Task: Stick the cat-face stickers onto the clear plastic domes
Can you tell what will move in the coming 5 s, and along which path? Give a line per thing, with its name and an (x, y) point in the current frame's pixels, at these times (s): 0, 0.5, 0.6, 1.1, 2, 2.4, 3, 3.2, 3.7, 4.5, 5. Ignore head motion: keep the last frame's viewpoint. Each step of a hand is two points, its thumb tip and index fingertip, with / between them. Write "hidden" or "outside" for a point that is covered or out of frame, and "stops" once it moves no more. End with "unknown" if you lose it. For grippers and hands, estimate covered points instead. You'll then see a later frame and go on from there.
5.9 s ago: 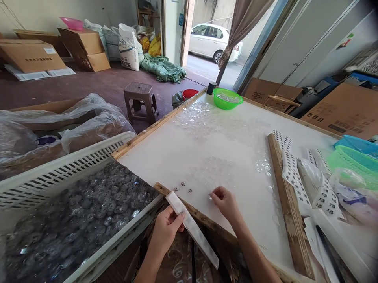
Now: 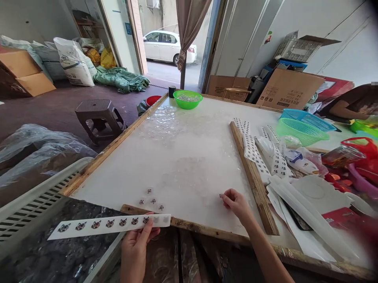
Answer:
white cat-face sticker strips: (110, 225) (108, 226) (108, 225) (119, 223) (142, 216) (137, 213) (139, 213) (140, 212) (133, 216) (111, 226) (124, 228)
cat-face sticker: (221, 196) (217, 197) (216, 197) (213, 197) (159, 229) (159, 224) (161, 223) (159, 222) hidden hidden hidden
cat-face sticker: hidden hidden hidden hidden hidden hidden hidden hidden hidden (137, 226) (154, 206)
left hand: (152, 220)/(151, 215) (151, 220)/(150, 215) (152, 220)/(150, 215) (155, 222)/(154, 218) (153, 222)/(160, 232) (152, 220)/(160, 224) (157, 222)/(161, 227) (157, 224)/(161, 228) (140, 223)/(152, 224) (129, 231)/(135, 215) (132, 226)/(139, 216)
right hand: (221, 194)/(225, 200) (218, 196)/(221, 200) (217, 196)/(221, 200) (212, 199)/(215, 203) (166, 223)/(168, 227) (166, 221)/(172, 224) (162, 221)/(169, 225) (161, 221)/(169, 225) (173, 209)/(176, 205) (144, 224)/(142, 222) (158, 203)/(159, 206)

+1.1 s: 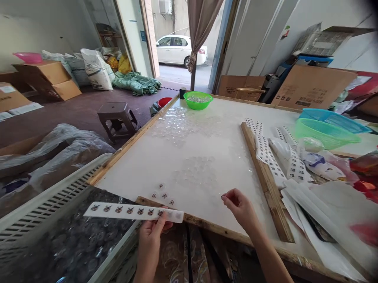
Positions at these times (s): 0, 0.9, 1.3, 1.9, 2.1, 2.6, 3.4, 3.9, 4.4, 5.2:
white cat-face sticker strips: (135, 211) (155, 207) (151, 205) (152, 204) (153, 204) (147, 207) (129, 213) (139, 217) (133, 215) (136, 213)
cat-face sticker: (223, 197) (170, 221) (170, 216) (172, 215) (170, 215) hidden hidden hidden hidden hidden
cat-face sticker: hidden hidden hidden hidden hidden hidden (153, 215) (166, 200) (176, 183) (166, 189)
left hand: (166, 214)/(166, 211) (165, 213)/(171, 224) (164, 212)/(171, 216) (168, 214)/(172, 220) (169, 215)/(172, 220) (153, 213)/(164, 216) (144, 219)/(148, 206) (146, 216)/(152, 208) (140, 216)/(145, 209) (143, 215)/(146, 206)
right hand: (221, 198)/(225, 202) (176, 216)/(178, 220) (177, 213)/(182, 217) (173, 213)/(180, 218) (172, 214)/(179, 218) (183, 204)/(186, 201) (157, 215)/(155, 213) (169, 197)/(170, 200) (177, 182)/(178, 183) (155, 203)/(153, 203)

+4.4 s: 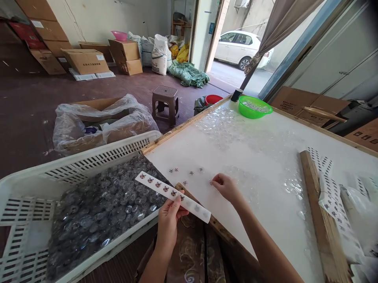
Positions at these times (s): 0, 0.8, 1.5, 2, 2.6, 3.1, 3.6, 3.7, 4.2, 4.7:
white cat-face sticker strips: (173, 194) (176, 193) (178, 197) (179, 197) (184, 198) (189, 203) (190, 203) (190, 203) (191, 204) (196, 207)
cat-face sticker: (211, 182) (204, 184) (196, 186) stops
cat-face sticker: (182, 197) (186, 199) (215, 175) (211, 177) (209, 177) stops
cat-face sticker: (174, 193) (178, 196) (179, 194) (180, 194) (185, 198) (193, 205) (217, 182) (216, 183) (204, 187) (207, 187)
cat-face sticker: (165, 189) (171, 190) (171, 191) (172, 191) (177, 192) (180, 195) (183, 199) (183, 199) (186, 199) (192, 204)
cat-face sticker: (158, 185) (163, 185) (164, 187) (164, 187) (170, 188) (176, 196) (175, 194) (175, 195) (177, 194) hidden
cat-face sticker: (150, 180) (155, 180) (156, 183) (157, 183) (162, 183) (168, 192) (167, 191) (167, 191) (169, 191) (176, 195)
cat-face sticker: (142, 176) (146, 175) (148, 179) (149, 179) (154, 178) (160, 189) (159, 188) (159, 187) (161, 186) (167, 191)
left hand: (181, 199)/(183, 194) (184, 200)/(183, 191) (182, 198)/(185, 198) (183, 198)/(185, 198) (186, 201)/(188, 195) (186, 201)/(189, 203) (186, 199)/(189, 201) (186, 199)/(189, 202) (188, 200)/(189, 200) (186, 202)/(189, 208)
right hand: (213, 182)/(214, 184) (193, 193)/(191, 192) (218, 174)/(219, 176) (214, 177)/(213, 178) (197, 189)/(197, 186) (199, 202)/(196, 205) (220, 182)/(220, 184) (219, 182)/(220, 185) (207, 186)/(205, 183) (196, 204)/(193, 205)

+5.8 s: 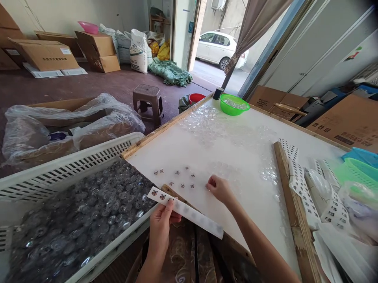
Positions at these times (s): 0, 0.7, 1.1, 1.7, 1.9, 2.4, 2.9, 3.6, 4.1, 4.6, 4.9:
white cat-face sticker strips: (185, 211) (186, 214) (189, 212) (192, 214) (193, 215) (189, 211) (201, 216) (203, 216) (202, 217) (196, 218) (202, 230)
cat-face sticker: (207, 186) (194, 184) stops
cat-face sticker: hidden (176, 202) (188, 199) (217, 191) (212, 192) (196, 191) (198, 191) (201, 191) stops
cat-face sticker: (162, 197) (168, 198) (170, 200) (169, 200) (170, 200) (167, 199) (180, 203) (216, 182) (206, 185) hidden hidden
cat-face sticker: (154, 193) (160, 194) (162, 197) (161, 196) (162, 196) (158, 196) (171, 199) (171, 198) (170, 199) (171, 197) (178, 199)
left hand: (174, 201)/(177, 204) (175, 204)/(178, 207) (173, 204)/(176, 204) (174, 202)/(177, 198) (175, 202)/(177, 198) (172, 201)/(172, 194) (176, 204)/(178, 203) (177, 202)/(178, 197) (175, 202)/(177, 198) (174, 203)/(177, 206) (183, 207)/(185, 203)
right hand: (209, 185)/(209, 187) (180, 205)/(179, 204) (193, 198)/(194, 201) (218, 191)/(220, 193) (214, 192)/(216, 195) (197, 190)/(194, 190) (186, 205)/(182, 205) (218, 183)/(219, 185) (209, 186)/(207, 185) (182, 201)/(180, 198) (180, 200)/(179, 199)

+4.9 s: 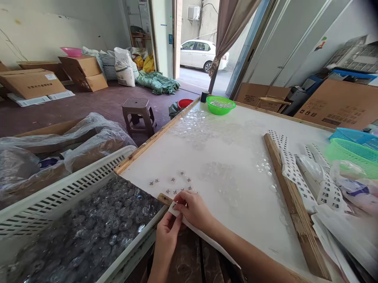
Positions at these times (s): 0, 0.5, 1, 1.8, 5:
cat-face sticker: (175, 206) (177, 206) (205, 170) (201, 176) hidden
left hand: (182, 213)/(183, 209) (184, 214)/(185, 208) (183, 213)/(184, 209) (182, 212)/(183, 207) (197, 135)/(191, 128)
right hand: (178, 207)/(177, 206) (180, 207)/(178, 207) (204, 174)/(206, 175) (203, 176)/(202, 177) unknown

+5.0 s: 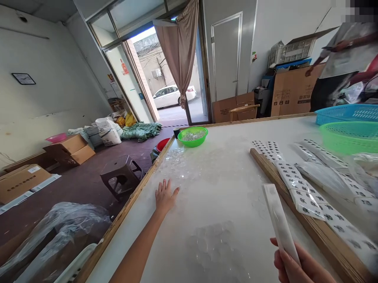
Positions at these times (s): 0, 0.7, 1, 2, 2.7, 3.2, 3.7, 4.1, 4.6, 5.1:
white cat-face sticker strips: hidden hidden (271, 244) outside outside outside hidden hidden hidden outside
left hand: (178, 188)/(170, 180) (179, 197)/(174, 188) (174, 222)/(174, 209) outside/(184, 242) outside outside unknown

